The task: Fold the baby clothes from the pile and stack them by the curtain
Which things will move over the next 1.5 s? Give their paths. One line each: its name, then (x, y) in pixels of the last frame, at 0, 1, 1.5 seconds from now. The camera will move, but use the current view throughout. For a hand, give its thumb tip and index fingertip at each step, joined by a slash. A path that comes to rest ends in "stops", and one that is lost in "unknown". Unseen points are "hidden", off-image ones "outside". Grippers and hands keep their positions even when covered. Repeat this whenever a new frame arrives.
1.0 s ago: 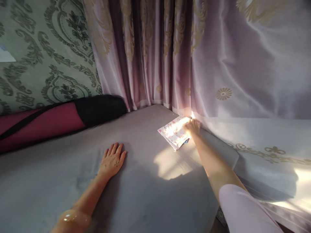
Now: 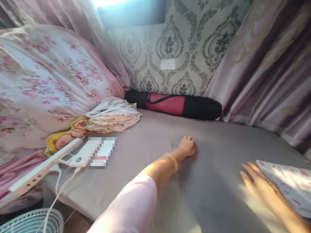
white printed baby wrap shirt with ties: (111, 107) (112, 108) (111, 100)
left hand: (196, 146)/(196, 145) (102, 111)/(98, 112) (103, 92)/(102, 92)
right hand: (244, 175)/(241, 162) (217, 183)/(216, 170) (216, 182)/(216, 170)

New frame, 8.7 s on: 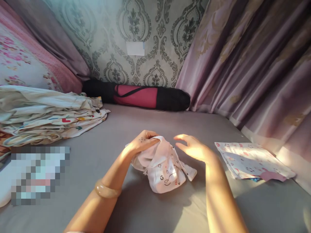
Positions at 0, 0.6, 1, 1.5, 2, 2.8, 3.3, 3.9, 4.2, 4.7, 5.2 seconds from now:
white printed baby wrap shirt with ties: (163, 165) (162, 167) (166, 158) (174, 152) (176, 150) (161, 142) (163, 136) (165, 142) (164, 148) (160, 155) (146, 224)
left hand: (160, 140)/(163, 142) (159, 142)/(162, 143) (154, 139)/(157, 139) (158, 138)/(155, 138) (157, 140)/(153, 139) (150, 118)/(146, 117) (126, 102)/(130, 105) (137, 108)/(135, 107) (139, 114)/(139, 114) (121, 118)/(126, 112) (114, 141)/(116, 143)
right hand: (176, 145)/(173, 141) (162, 147)/(160, 141) (175, 132)/(173, 134) (195, 124)/(194, 125) (198, 126)/(197, 125) (197, 125)/(194, 126) (227, 113)/(216, 109) (218, 116)/(210, 112) (215, 118)/(208, 116) (221, 133)/(209, 124) (205, 153)/(196, 151)

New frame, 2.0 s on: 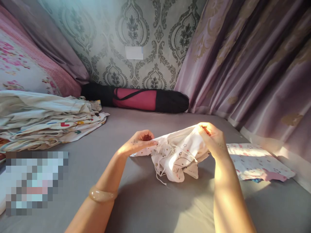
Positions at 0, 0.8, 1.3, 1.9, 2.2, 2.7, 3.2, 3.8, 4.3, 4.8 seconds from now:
white printed baby wrap shirt with ties: (177, 153) (162, 145) (164, 139) (165, 145) (165, 151) (161, 158) (149, 230) (151, 180) (151, 158) (152, 153)
left hand: (158, 143)/(153, 142) (150, 121)/(146, 120) (127, 105)/(131, 108) (138, 112)/(135, 110) (140, 118)/(140, 117) (122, 122)/(127, 115) (115, 144)/(116, 147) (139, 141)/(137, 145) (141, 128)/(139, 131) (144, 127)/(143, 125)
right hand: (198, 127)/(196, 127) (197, 127)/(193, 127) (226, 115)/(215, 111) (217, 117)/(209, 114) (215, 120)/(207, 118) (221, 135)/(208, 126) (206, 155)/(197, 153) (170, 145)/(170, 148) (167, 133)/(167, 133) (187, 138)/(188, 144)

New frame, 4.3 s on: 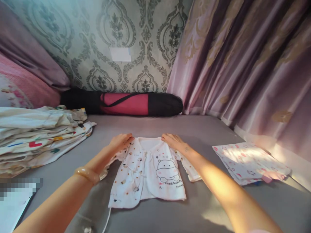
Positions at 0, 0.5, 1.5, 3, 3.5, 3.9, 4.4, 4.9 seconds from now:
white printed baby wrap shirt with ties: (147, 170) (147, 164) (148, 160) (150, 161) (151, 163) (151, 162) (151, 162) (148, 163)
left hand: (133, 138)/(131, 141) (137, 136)/(136, 134) (169, 148)/(168, 141) (114, 155)/(110, 154) (104, 145)/(100, 145) (97, 148)/(90, 148) (91, 144)/(90, 145) (96, 147)/(90, 144)
right hand: (163, 139)/(163, 140) (184, 144)/(186, 151) (204, 148)/(200, 145) (133, 146)/(128, 142) (127, 146)/(129, 139) (123, 148)/(127, 139) (123, 148)/(127, 138) (135, 141)/(134, 137)

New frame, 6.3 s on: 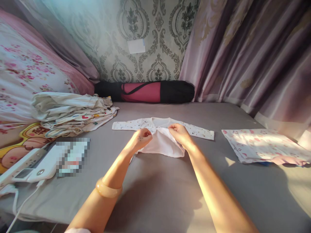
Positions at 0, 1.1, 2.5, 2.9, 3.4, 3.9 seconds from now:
left hand: (151, 138)/(151, 139) (137, 145)/(135, 151) (133, 149)/(138, 147) (139, 145)/(144, 137) (141, 151)/(145, 142) (147, 156)/(154, 151)
right hand: (170, 131)/(168, 130) (159, 128)/(158, 131) (154, 120)/(152, 120) (153, 121)/(153, 117) (153, 121)/(154, 117) (159, 147)/(157, 146)

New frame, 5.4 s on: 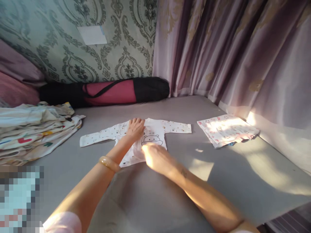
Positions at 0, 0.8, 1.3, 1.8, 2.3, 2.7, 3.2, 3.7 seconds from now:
left hand: (144, 128)/(144, 125) (146, 148)/(146, 137) (147, 149)/(145, 138) (148, 162)/(143, 148) (115, 170)/(118, 163) (110, 172)/(117, 170) (109, 142)/(114, 140) (109, 138)/(111, 140)
right hand: (149, 152)/(145, 155) (148, 143)/(149, 133) (161, 177)/(156, 161) (149, 147)/(149, 138) (123, 154)/(121, 146) (118, 154)/(121, 139) (116, 151)/(118, 139) (113, 155)/(117, 140)

